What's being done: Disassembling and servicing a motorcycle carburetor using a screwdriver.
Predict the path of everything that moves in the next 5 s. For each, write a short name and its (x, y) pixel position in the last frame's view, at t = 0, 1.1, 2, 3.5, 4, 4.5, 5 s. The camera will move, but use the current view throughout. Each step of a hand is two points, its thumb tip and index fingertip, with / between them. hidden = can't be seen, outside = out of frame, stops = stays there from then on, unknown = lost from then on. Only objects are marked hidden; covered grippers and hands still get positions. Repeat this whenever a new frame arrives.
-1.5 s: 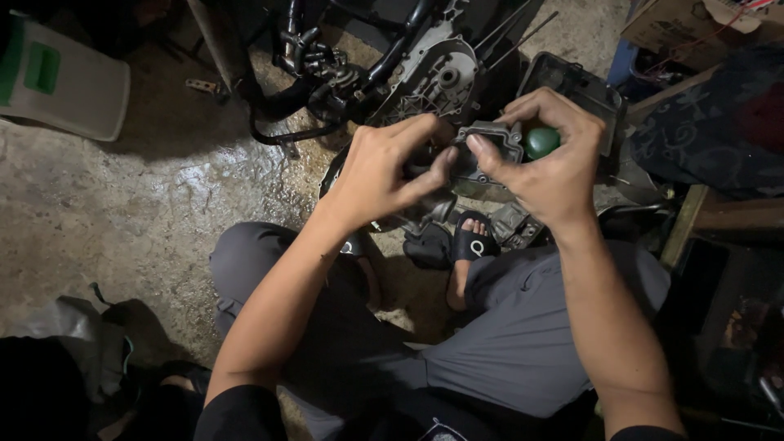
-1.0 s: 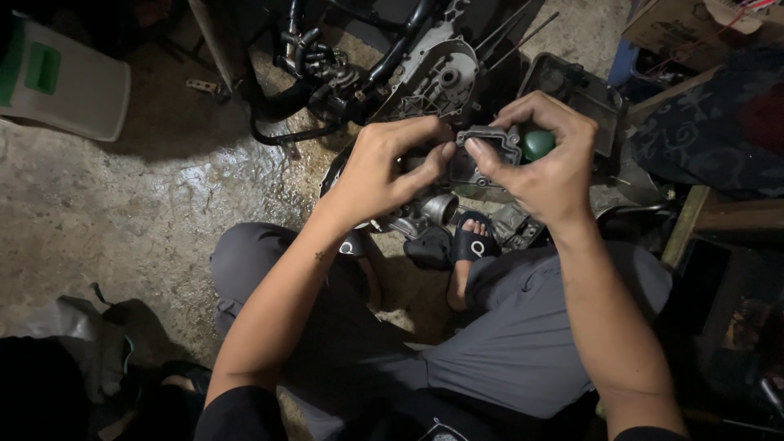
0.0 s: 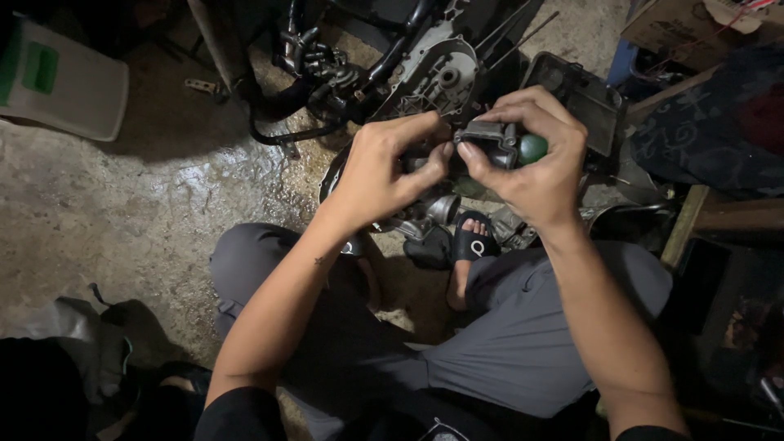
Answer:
silver carburetor body: (424, 208) (417, 206) (421, 208) (420, 215) (425, 219) (435, 223) (436, 223)
green and black handled screwdriver: (532, 148) (539, 148) (535, 143) (544, 143) stops
left hand: (446, 156)/(441, 148) (452, 148)/(439, 145) (442, 167)/(439, 150) (455, 148)/(466, 133) (457, 146)/(466, 128) (461, 147)/(463, 105) (462, 161)/(479, 115)
right hand: (464, 141)/(482, 123) (468, 138)/(493, 120) (469, 155)/(485, 125) (474, 147)/(485, 124) (484, 135)/(489, 121) (488, 141)/(489, 120) (488, 145)/(492, 128)

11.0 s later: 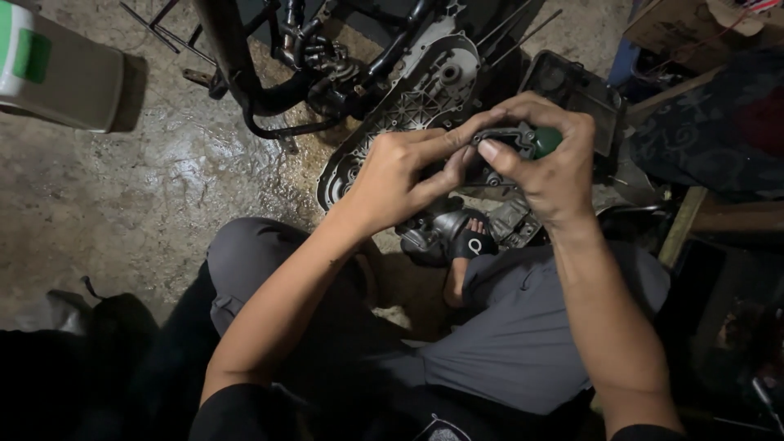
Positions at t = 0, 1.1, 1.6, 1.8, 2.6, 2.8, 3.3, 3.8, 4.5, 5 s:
silver carburetor body: (432, 224) (420, 207) (419, 208) (418, 209) (421, 212) (422, 212) (418, 214) (417, 215) (421, 213) (434, 218)
grey carburetor float bowl: (503, 149) (472, 123) (473, 131) (469, 132) (460, 131) (455, 132) (452, 133) (450, 135) (463, 133) (468, 134)
green and black handled screwdriver: (545, 142) (551, 146) (546, 161) (537, 161) (525, 154) (510, 159) (502, 163) (493, 166) (521, 151) (532, 145)
left hand: (462, 161)/(487, 124) (451, 110)/(467, 95) (456, 129)/(456, 111) (457, 130)/(453, 120) (456, 129)/(453, 142) (453, 124)/(452, 127) (451, 131)/(443, 124) (455, 138)/(429, 148) (452, 125)/(442, 139) (458, 126)/(459, 134)
right hand: (477, 139)/(490, 123) (507, 117)/(494, 117) (506, 124)/(509, 106) (506, 121)/(510, 109) (490, 117)/(492, 106) (479, 123)/(482, 108) (478, 125)/(480, 111) (483, 132)/(482, 120) (474, 129)/(477, 112) (474, 127)/(486, 119)

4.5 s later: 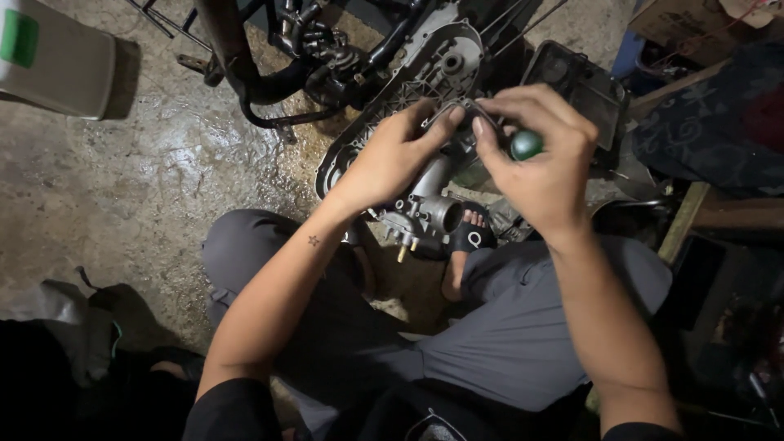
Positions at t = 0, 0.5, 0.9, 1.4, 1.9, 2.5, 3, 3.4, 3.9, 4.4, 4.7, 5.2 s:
silver carburetor body: (423, 208) (436, 213) (433, 214) (437, 216) stops
left hand: (455, 118)/(445, 132) (462, 119)/(462, 127) (451, 122)/(443, 104) (454, 129)/(441, 101) (461, 128)/(451, 113) (452, 124)/(447, 109) (458, 127)/(447, 108) stops
right hand: (478, 122)/(481, 105) (478, 120)/(490, 112) (474, 122)/(485, 113) (474, 128)/(487, 121) (483, 128)/(493, 126) (476, 126)/(485, 116) (481, 124)/(493, 129) (480, 125)/(494, 131) (480, 123)/(493, 124) (478, 124)/(491, 119) stops

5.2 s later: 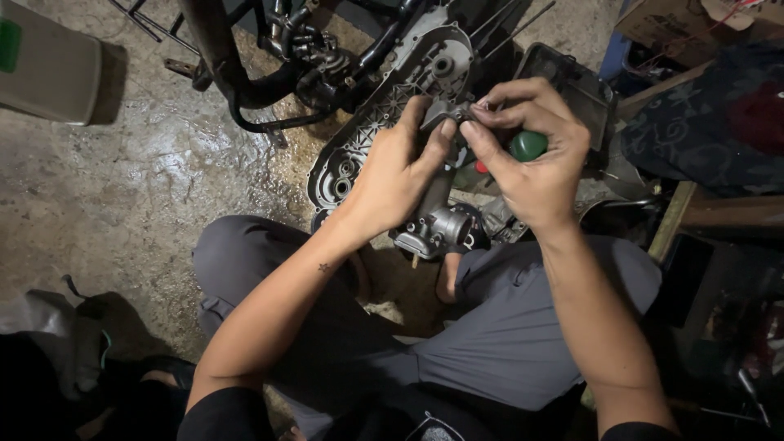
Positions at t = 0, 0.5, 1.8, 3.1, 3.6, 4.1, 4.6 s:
silver carburetor body: (431, 220) (435, 219) (435, 219) (424, 231) (420, 236) (392, 131) (428, 142)
grey carburetor float bowl: (451, 125) (454, 126) (455, 122) (474, 137) (487, 132) (532, 89) (529, 70)
green and black handled screwdriver: (528, 146) (530, 144) (533, 145) (517, 151) (522, 154) (533, 161) (501, 158)
left hand: (446, 132)/(436, 107) (451, 132)/(440, 113) (454, 131)/(441, 116) (445, 120)/(469, 142) (452, 129)/(479, 150) (368, 87)/(400, 90) (392, 100)/(422, 115)
right hand: (468, 128)/(478, 120) (473, 128)/(482, 127) (474, 126)/(484, 124) (495, 170)/(463, 109) (493, 181)/(469, 92) (543, 129)/(543, 81) (523, 107)/(542, 100)

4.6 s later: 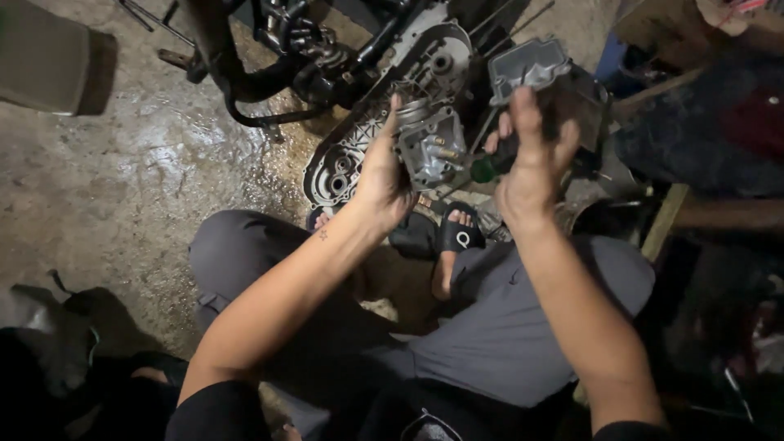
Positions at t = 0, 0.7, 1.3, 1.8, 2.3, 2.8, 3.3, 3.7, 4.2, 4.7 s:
silver carburetor body: (429, 141) (431, 92) (418, 129) (417, 129) (417, 129) (418, 126) (416, 122) (409, 113) (422, 119) (421, 122)
grey carburetor float bowl: (529, 71) (541, 82) (526, 119) (506, 126) (510, 123) (498, 135) (494, 140) (500, 147) (494, 149) (487, 134)
green and black handled screwdriver: (501, 158) (525, 161) (578, 140) (556, 145) (564, 145) (551, 153) (546, 148) (550, 151) (540, 154) (532, 154)
left hand: (394, 99)/(423, 114) (403, 82)/(420, 63) (415, 89)/(417, 86) (427, 90)/(418, 90) (400, 81)/(427, 99) (408, 82)/(416, 97) (421, 84)/(409, 79) (411, 84)/(396, 67) (452, 115)/(414, 79) (437, 99)/(413, 87)
right hand: (523, 107)/(542, 101) (563, 125)/(532, 78) (496, 165)/(534, 81) (479, 170)/(513, 93) (483, 166)/(522, 86) (466, 179)/(506, 98) (481, 185)/(495, 113) (504, 192)/(503, 129) (481, 191)/(494, 134) (458, 167)/(496, 99)

